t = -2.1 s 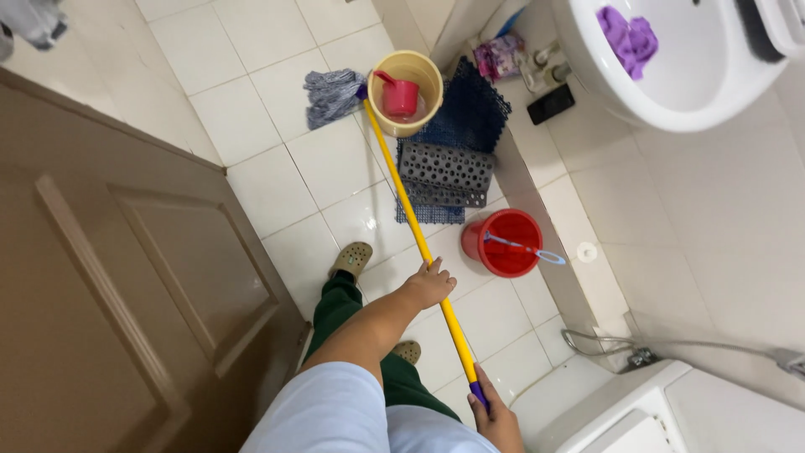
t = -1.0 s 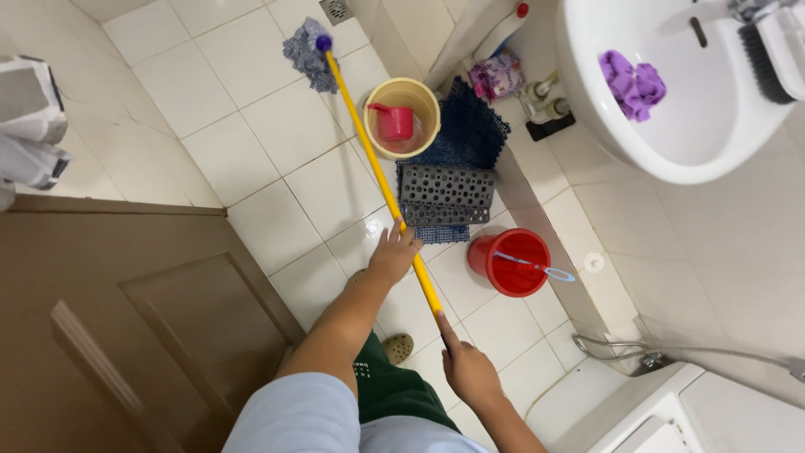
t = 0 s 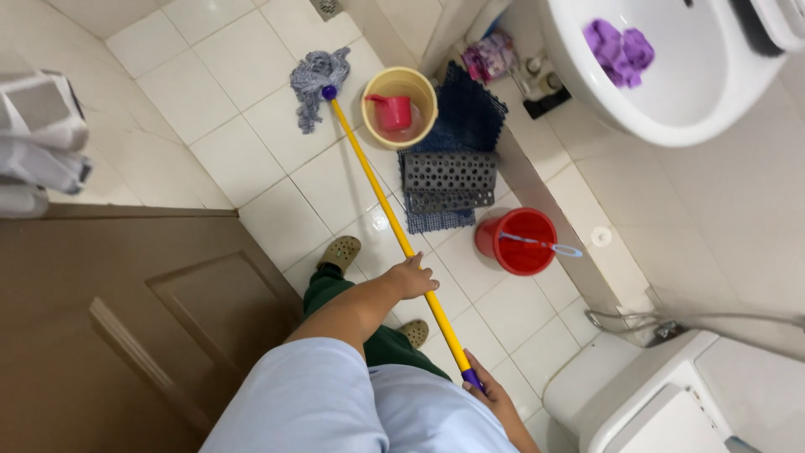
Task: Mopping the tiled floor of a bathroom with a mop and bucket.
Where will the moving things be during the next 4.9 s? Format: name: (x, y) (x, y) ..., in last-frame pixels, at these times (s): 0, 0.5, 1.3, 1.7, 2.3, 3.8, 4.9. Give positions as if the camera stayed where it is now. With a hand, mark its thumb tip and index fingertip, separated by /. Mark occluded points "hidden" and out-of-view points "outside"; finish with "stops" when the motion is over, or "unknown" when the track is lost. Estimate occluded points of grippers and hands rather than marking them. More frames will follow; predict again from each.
string mop with yellow handle: (399, 233) (367, 130) (406, 255) (400, 251) (326, 103) (416, 255) (506, 386)
left hand: (431, 287)/(433, 279) (404, 190)/(398, 183) (438, 314)/(443, 304) (432, 305)/(441, 299) (356, 165)/(364, 159) (460, 302)/(466, 277) (557, 436)/(558, 421)
right hand: (466, 383)/(466, 352) (412, 264)/(421, 234) (502, 420)/(494, 366) (485, 400)/(486, 361) (392, 222)/(397, 190) (530, 378)/(529, 351) outside

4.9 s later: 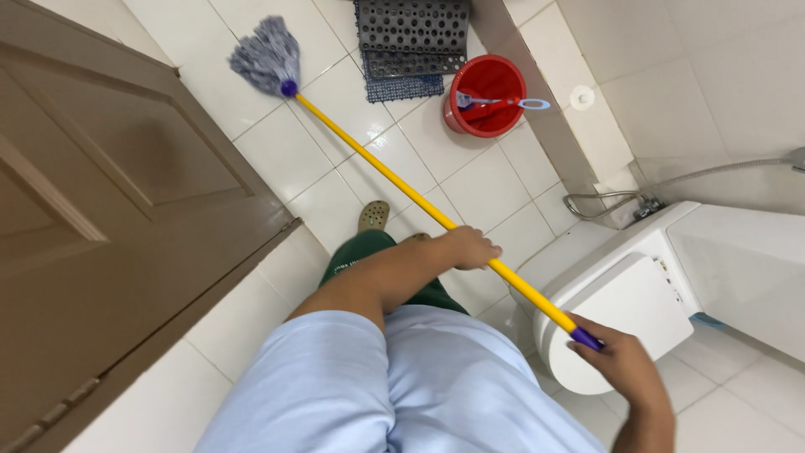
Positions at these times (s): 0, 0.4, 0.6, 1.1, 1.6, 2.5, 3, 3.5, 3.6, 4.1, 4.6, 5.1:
string mop with yellow handle: (428, 208) (379, 167) (316, 140) (381, 195) (495, 264) (318, 155) (483, 255) (512, 273) (480, 238) (318, 101) (264, 23) outside
left hand: (482, 264)/(488, 253) (446, 207)/(457, 199) (387, 181)/(399, 173) (453, 228)/(458, 216) (578, 325)/(576, 319) (391, 189)/(401, 175) (560, 308)/(560, 304) (571, 348)/(592, 339) (543, 308)/(559, 300) (381, 167)/(387, 153) (356, 121)/(360, 95) (303, 15)/(297, 22)
right hand: (568, 342)/(569, 313) (526, 272)/(527, 243) (460, 242)/(456, 212) (537, 306)/(528, 274) (677, 404)/(675, 373) (467, 254)/(456, 223) (660, 387)/(654, 351) unknown

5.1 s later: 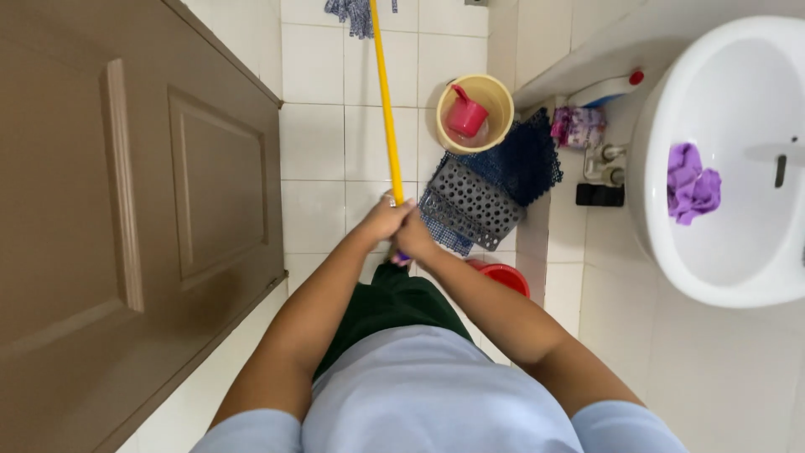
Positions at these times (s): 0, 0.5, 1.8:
string mop with yellow handle: (389, 126) (311, 88) outside
left hand: (411, 206)/(403, 197) (279, 210)/(270, 195) outside
right hand: (390, 226)/(396, 222) (305, 177)/(302, 166) outside

